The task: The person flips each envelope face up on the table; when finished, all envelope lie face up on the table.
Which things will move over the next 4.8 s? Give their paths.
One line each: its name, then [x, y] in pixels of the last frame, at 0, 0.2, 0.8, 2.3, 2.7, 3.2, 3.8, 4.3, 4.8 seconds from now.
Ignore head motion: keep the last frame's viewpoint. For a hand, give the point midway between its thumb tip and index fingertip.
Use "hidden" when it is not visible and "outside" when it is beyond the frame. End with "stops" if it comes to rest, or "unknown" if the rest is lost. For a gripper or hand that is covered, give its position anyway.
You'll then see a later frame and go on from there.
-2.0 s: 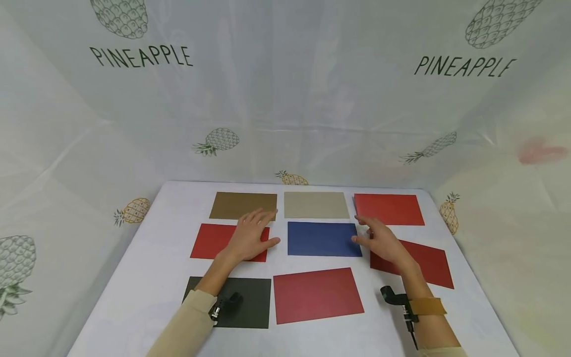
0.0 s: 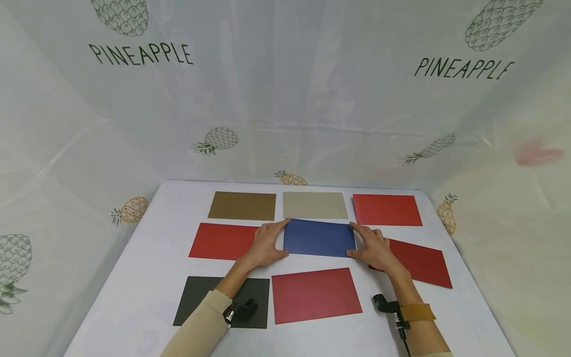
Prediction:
blue envelope: [319, 238] [319, 237] [320, 233] [318, 229] [317, 225] [320, 223] stops
left hand: [290, 238] [290, 237] [289, 239] [280, 231] [282, 229] [286, 231] [293, 240] [297, 245] [301, 254]
right hand: [353, 241] [353, 241] [353, 239] [358, 226] [357, 225] [353, 227] [352, 224] [355, 221] [346, 223]

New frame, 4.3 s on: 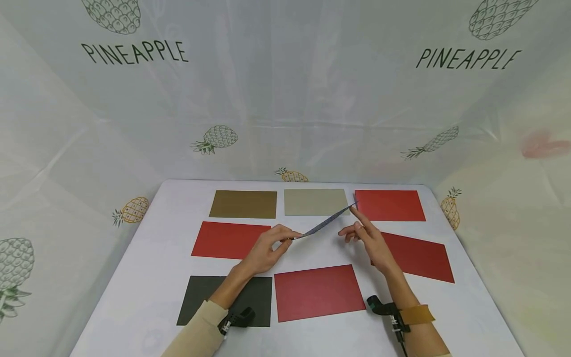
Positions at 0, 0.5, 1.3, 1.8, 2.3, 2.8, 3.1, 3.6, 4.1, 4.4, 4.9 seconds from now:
blue envelope: [325, 223] [326, 223] [316, 231] [317, 242] [316, 236] stops
left hand: [298, 243] [302, 252] [301, 244] [288, 235] [288, 231] [289, 234] [290, 238] [291, 243] stops
right hand: [357, 219] [347, 221] [341, 227] [343, 230] [346, 231] [351, 227] [350, 227] [349, 233] [350, 235] [350, 236] [351, 241]

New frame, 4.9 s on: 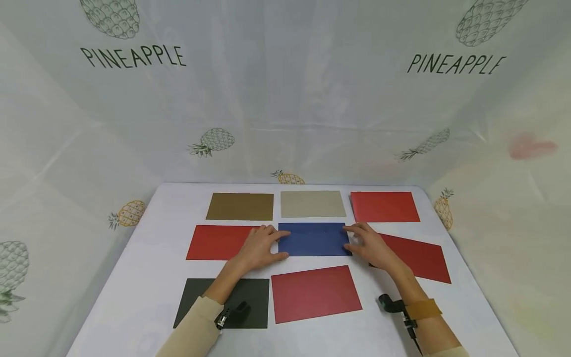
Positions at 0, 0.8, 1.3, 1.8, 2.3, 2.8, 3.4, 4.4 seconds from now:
dark red envelope: [315, 294] [315, 292] [315, 288] [316, 284] [317, 268] [316, 259] [315, 254] [313, 260]
left hand: [289, 249] [285, 289] [284, 285] [284, 285] [281, 268] [280, 267] [277, 258] [275, 255]
right hand: [347, 241] [348, 288] [347, 284] [350, 277] [353, 260] [358, 251] [363, 249] [363, 250]

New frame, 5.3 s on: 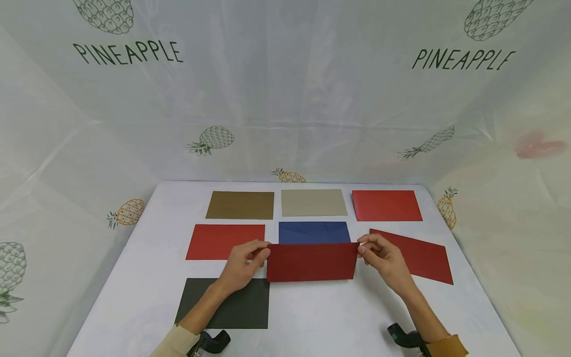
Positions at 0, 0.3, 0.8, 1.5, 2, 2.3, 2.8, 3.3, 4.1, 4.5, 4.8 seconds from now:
dark red envelope: [312, 262] [310, 263] [312, 255] [314, 252] [312, 255] [312, 257] [313, 261] [317, 251] [313, 248] [314, 245] [314, 276]
right hand: [364, 250] [361, 252] [361, 251] [362, 252] [364, 249] [364, 251] [365, 249] [366, 249] [361, 259] [362, 262] [365, 266]

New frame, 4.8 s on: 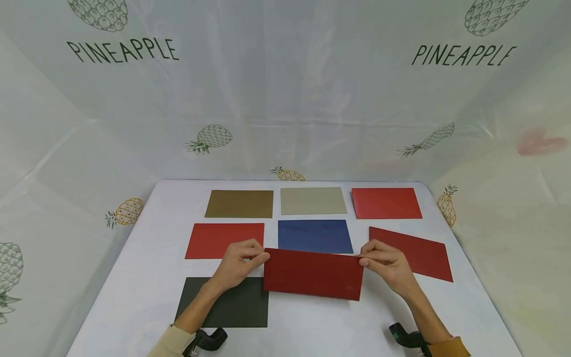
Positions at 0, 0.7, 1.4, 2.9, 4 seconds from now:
dark red envelope: [313, 275] [315, 276] [320, 282] [316, 300] [306, 299]
left hand: [268, 264] [270, 257] [276, 269] [295, 290] [308, 256]
right hand: [364, 265] [364, 258] [365, 256] [348, 261] [325, 256]

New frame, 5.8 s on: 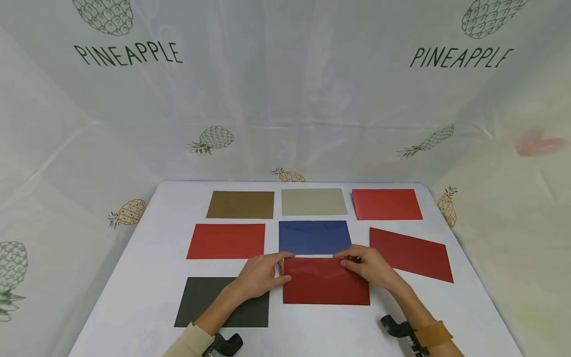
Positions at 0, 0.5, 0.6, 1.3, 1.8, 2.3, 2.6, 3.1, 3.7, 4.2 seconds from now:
left hand: [294, 272] [291, 276] [291, 276] [289, 276] [287, 275] [257, 277] [224, 277] [183, 285] [192, 294] [191, 293]
right hand: [341, 265] [337, 269] [337, 271] [340, 267] [340, 267] [307, 277] [281, 293] [267, 301] stops

